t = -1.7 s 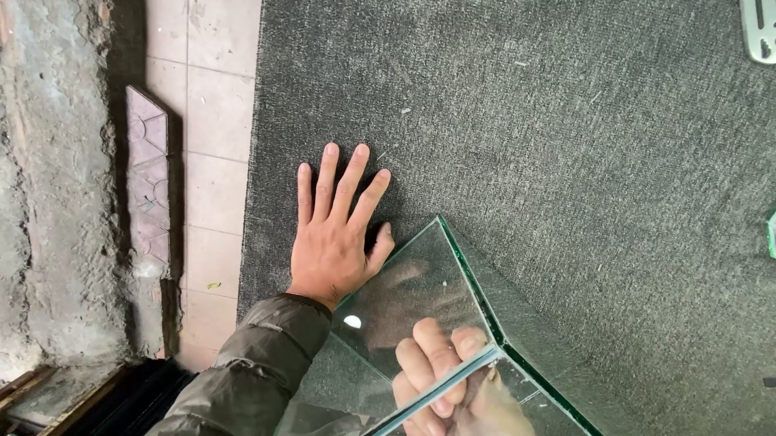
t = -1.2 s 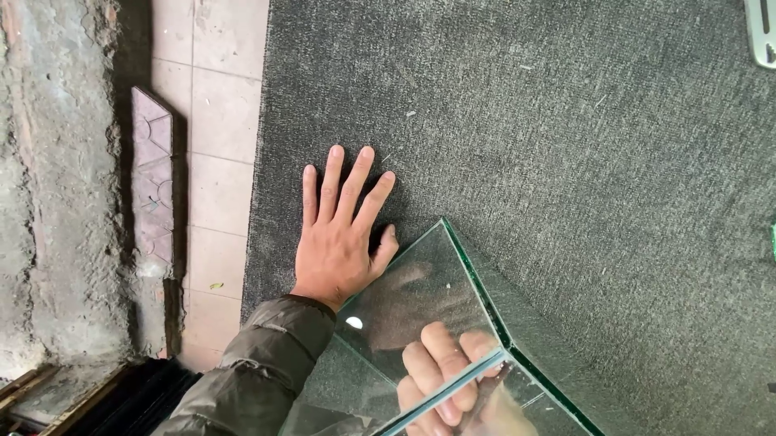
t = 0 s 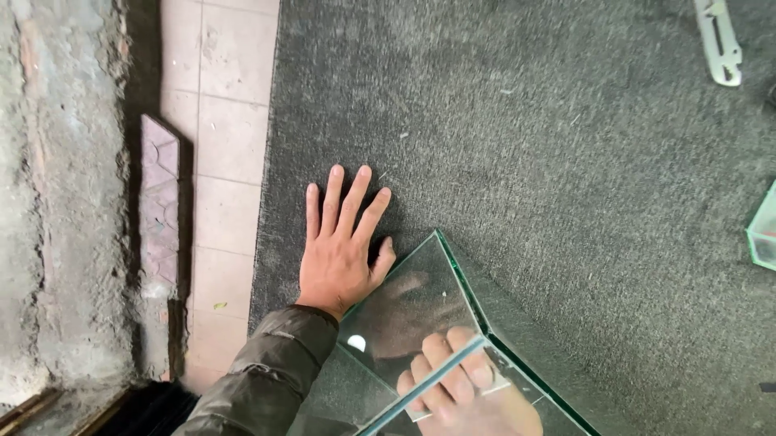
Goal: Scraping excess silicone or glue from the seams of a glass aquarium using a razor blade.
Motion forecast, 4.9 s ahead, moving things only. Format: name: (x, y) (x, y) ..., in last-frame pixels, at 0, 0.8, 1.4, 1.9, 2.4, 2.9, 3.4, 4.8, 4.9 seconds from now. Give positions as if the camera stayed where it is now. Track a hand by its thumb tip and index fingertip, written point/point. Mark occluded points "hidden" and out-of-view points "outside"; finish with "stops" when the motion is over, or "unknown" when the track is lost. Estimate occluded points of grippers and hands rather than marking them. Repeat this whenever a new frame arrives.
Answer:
rectangular glass aquarium: (439, 361) (439, 361) (439, 361) (439, 361) (439, 361) (439, 361) (494, 427) outside outside
dark razor blade: hidden hidden hidden hidden (541, 420) outside outside outside outside
left hand: (388, 239)/(386, 189) (387, 236)/(387, 186) (389, 235)/(388, 184) (389, 236)/(389, 186) (389, 237)/(389, 186) (376, 377)/(431, 340) (518, 371)/(556, 297) outside outside
right hand: (463, 359)/(481, 383) (491, 384)/(485, 339) (489, 388)/(472, 314) (505, 394)/(495, 356) (538, 412)/(529, 420) unknown

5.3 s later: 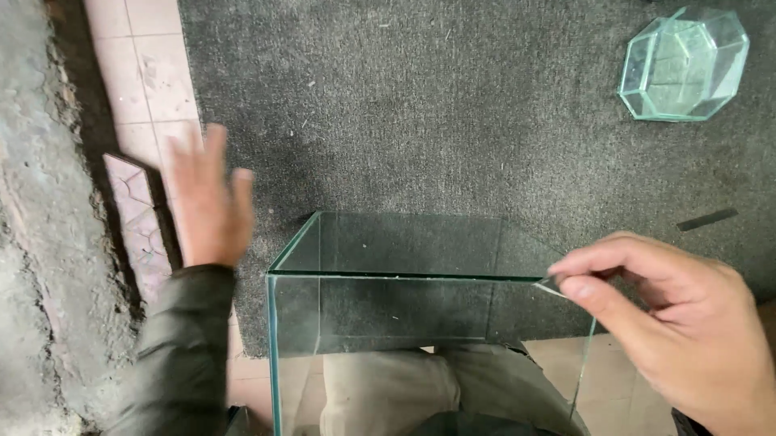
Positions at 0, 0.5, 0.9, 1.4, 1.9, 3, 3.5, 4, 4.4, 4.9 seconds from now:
dark razor blade: (560, 291) (394, 275) (373, 272) (352, 271) (340, 277) (330, 281) (353, 280) (348, 279) (330, 281) (315, 286)
left hand: (245, 174)/(216, 129) (287, 191)/(263, 149) stops
right hand: (570, 279)/(557, 275) (383, 267)/(379, 274) (358, 262)/(363, 274) (344, 259)/(352, 274) (337, 267)/(348, 279) (325, 274)/(341, 282) (356, 269)/(365, 277) (350, 267)/(356, 280) (331, 272)/(341, 282) (312, 277)/(327, 286)

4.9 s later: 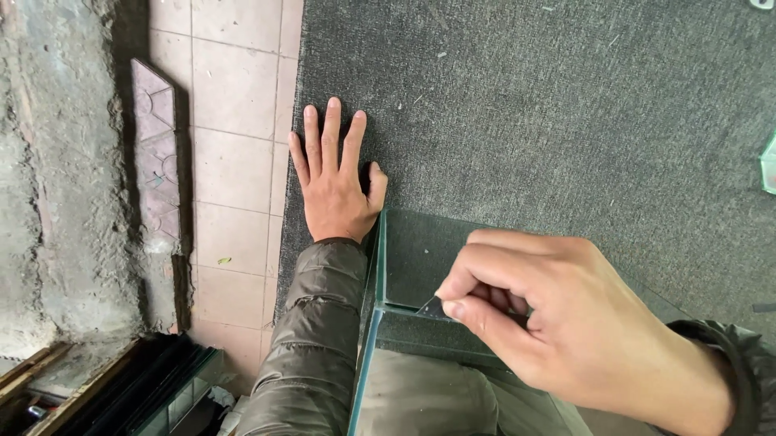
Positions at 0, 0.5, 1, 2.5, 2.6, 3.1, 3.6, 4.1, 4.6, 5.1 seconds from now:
dark razor blade: (451, 312) (437, 311) (438, 317) (420, 313) (414, 313) (419, 314) (494, 319) (469, 324) (445, 321) (466, 322)
right hand: (451, 302)/(466, 316) (432, 301)/(448, 317) (435, 308)/(458, 324) (418, 304)/(437, 319) (412, 302)/(432, 318) (415, 305)/(440, 319) (503, 307)/(511, 324) (475, 317)/(488, 333) (450, 314)/(462, 328) (472, 314)/(484, 331)

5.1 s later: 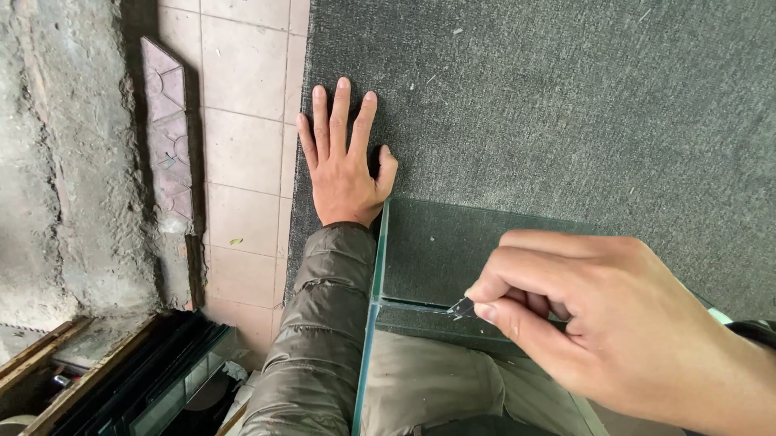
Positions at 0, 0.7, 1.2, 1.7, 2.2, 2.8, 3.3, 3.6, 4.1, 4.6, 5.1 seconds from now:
dark razor blade: (479, 311) (418, 301) (452, 304) (441, 306) (462, 309) (476, 286) (723, 351) (750, 393) outside (649, 421) (641, 404)
left hand: (384, 151)/(374, 95) (382, 150)/(370, 95) (382, 150)/(370, 94) (384, 150)/(371, 94) (384, 150)/(371, 95) (384, 149)/(371, 95) (352, 231)/(388, 180) (267, 144)/(305, 177) (418, 355)/(481, 320) (410, 367)/(468, 337) (464, 403)/(505, 402)
right hand: (485, 303)/(497, 320) (416, 293)/(435, 307) (453, 296)/(469, 311) (446, 299)/(461, 319) (469, 298)/(478, 316) (483, 283)/(485, 299) (734, 315)/(695, 316) (769, 361)/(727, 360) (725, 427)/(702, 421) (675, 406)/(633, 421) (669, 393)/(631, 398)

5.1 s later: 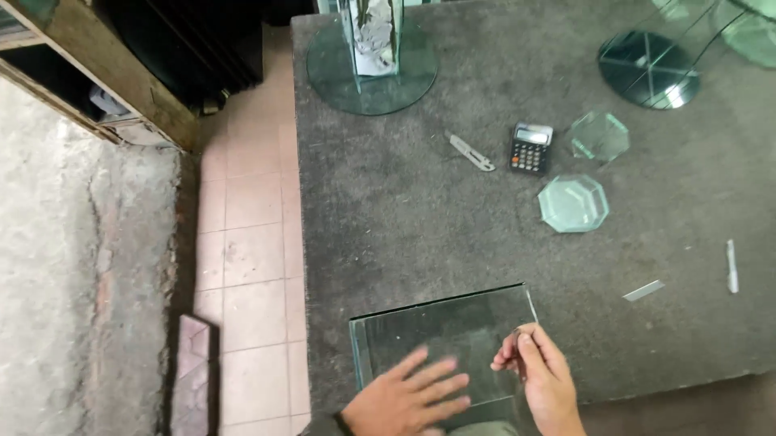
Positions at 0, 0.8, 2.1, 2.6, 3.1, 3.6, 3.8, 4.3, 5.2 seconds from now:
rectangular glass aquarium: (446, 369) (462, 376) (459, 359) (463, 358) (458, 384) stops
dark razor blade: (519, 351) (511, 338) (416, 314) (419, 314) (449, 294) (449, 303) (459, 300) (456, 325) (499, 294)
left hand: (426, 389)/(440, 370) (407, 321)/(405, 309) (374, 343)/(352, 336) (373, 333)/(366, 334) (400, 310)/(391, 307) (421, 293)/(426, 315) (370, 319)/(403, 341) (488, 314)/(474, 306) (280, 358)/(258, 338)
right hand: (524, 337)/(513, 351) (509, 326)/(511, 346) (406, 316)/(408, 321) (410, 318)/(412, 320) (448, 291)/(466, 300) (468, 306)/(488, 316) (479, 295)/(499, 309) (490, 299)/(492, 333) (519, 296)/(516, 309)

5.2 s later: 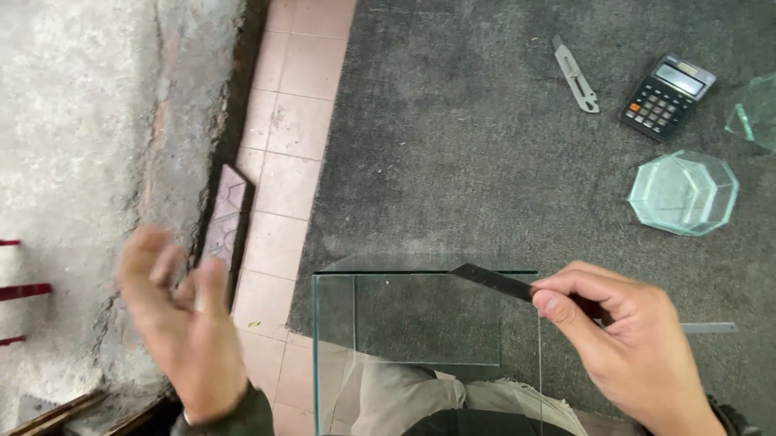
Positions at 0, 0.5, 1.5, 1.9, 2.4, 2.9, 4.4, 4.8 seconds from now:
rectangular glass aquarium: (427, 349) (427, 349) (437, 334) (435, 328) (436, 327) (436, 332) (433, 326) (432, 325)
dark razor blade: (509, 286) (477, 357) (507, 264) (487, 259) (482, 259) (485, 267) (446, 275) (453, 271)
left hand: (220, 265)/(197, 235) (476, 345)/(463, 351) (400, 313)/(394, 296) (379, 293)/(359, 275) (408, 289)/(428, 276) (406, 295)/(405, 297) (406, 287)/(401, 296) (406, 287)/(400, 294)
right hand: (533, 301)/(522, 311) (485, 369)/(488, 364) (497, 256)/(484, 261) (476, 251)/(468, 260) (468, 258)/(469, 264) (474, 265)/(478, 269) (441, 268)/(454, 277) (447, 265)/(455, 272)

